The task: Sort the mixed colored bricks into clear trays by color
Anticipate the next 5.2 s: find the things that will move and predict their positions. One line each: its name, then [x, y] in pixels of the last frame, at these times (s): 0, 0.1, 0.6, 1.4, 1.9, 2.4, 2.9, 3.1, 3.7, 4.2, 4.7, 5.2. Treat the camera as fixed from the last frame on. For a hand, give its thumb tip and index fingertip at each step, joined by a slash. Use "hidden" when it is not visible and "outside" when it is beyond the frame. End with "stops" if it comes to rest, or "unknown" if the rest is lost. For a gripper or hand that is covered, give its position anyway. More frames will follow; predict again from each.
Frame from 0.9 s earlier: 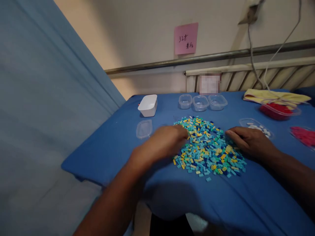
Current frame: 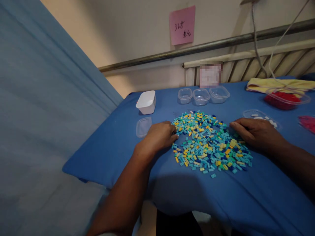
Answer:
small white brick: hidden hidden hidden [176, 136] [177, 139] [178, 138] [188, 136] [193, 136] [214, 133] [234, 119] [256, 120] hidden
left hand: [176, 137]/[174, 136] [176, 137]/[173, 135] [177, 138]/[176, 134] [173, 140]/[177, 136] [173, 140]/[176, 139] [173, 140]/[180, 137] [177, 141]/[186, 138] [179, 142]/[185, 141] [226, 137]/[214, 131] [186, 128]/[188, 130] [188, 134]/[187, 133] [185, 135]/[189, 130]
right hand: [231, 126]/[235, 133] [231, 127]/[235, 133] [233, 126]/[238, 133] [234, 127]/[236, 133] [232, 131]/[231, 135] [221, 144]/[223, 149] [220, 145]/[222, 149] [220, 146]/[222, 149] [217, 142]/[212, 133] [237, 122]/[233, 121] [261, 121]/[258, 117] [254, 121]/[251, 119]

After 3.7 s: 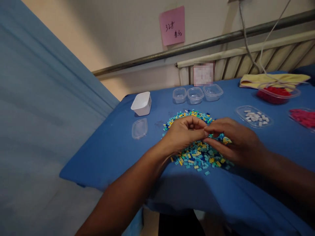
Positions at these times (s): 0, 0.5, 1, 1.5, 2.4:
small white brick: [205, 131] [225, 116] [249, 116] hidden hidden
left hand: [215, 135]/[206, 129] [181, 128]/[182, 130] [182, 133]/[182, 132] [179, 135]/[184, 130] [200, 133]/[196, 133]
right hand: [209, 140]/[203, 132] [228, 119]/[225, 118] [253, 116]/[250, 113] [246, 117]/[244, 115] [219, 134]/[212, 126]

